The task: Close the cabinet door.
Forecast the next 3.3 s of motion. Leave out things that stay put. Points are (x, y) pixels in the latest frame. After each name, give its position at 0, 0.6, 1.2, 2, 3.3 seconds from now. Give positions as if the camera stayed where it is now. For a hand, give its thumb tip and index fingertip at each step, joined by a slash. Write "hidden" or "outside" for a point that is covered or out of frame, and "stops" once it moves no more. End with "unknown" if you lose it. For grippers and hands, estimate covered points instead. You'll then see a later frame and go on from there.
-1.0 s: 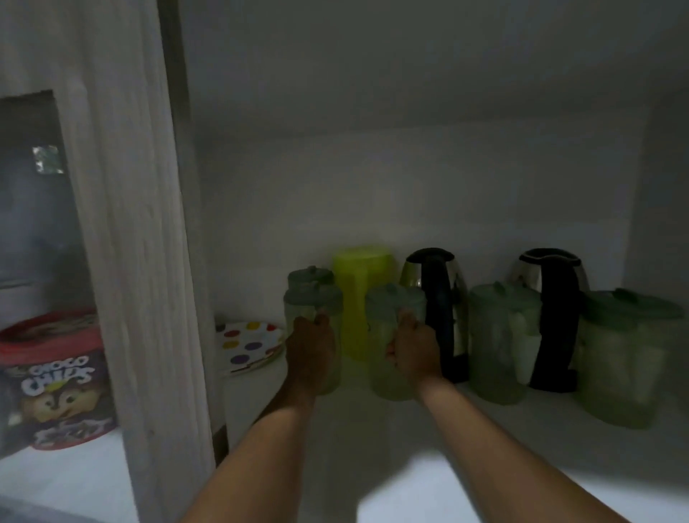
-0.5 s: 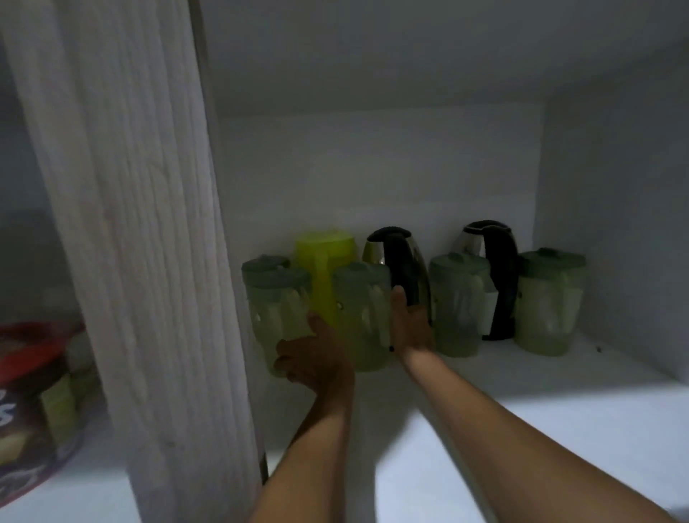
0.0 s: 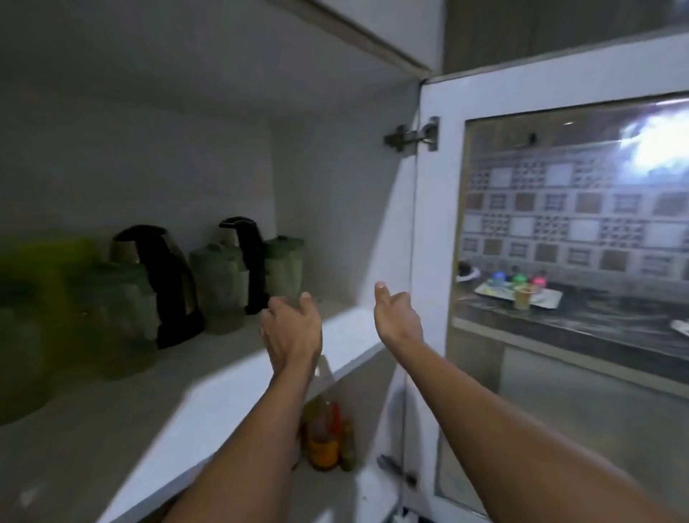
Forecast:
glass-paneled cabinet door: (571, 307) (571, 307) (596, 273) (686, 368) (311, 300)
left hand: (302, 289)/(284, 299) outside outside outside (111, 483)/outside
right hand: (385, 281)/(394, 301) outside outside outside (20, 362)/(79, 267)

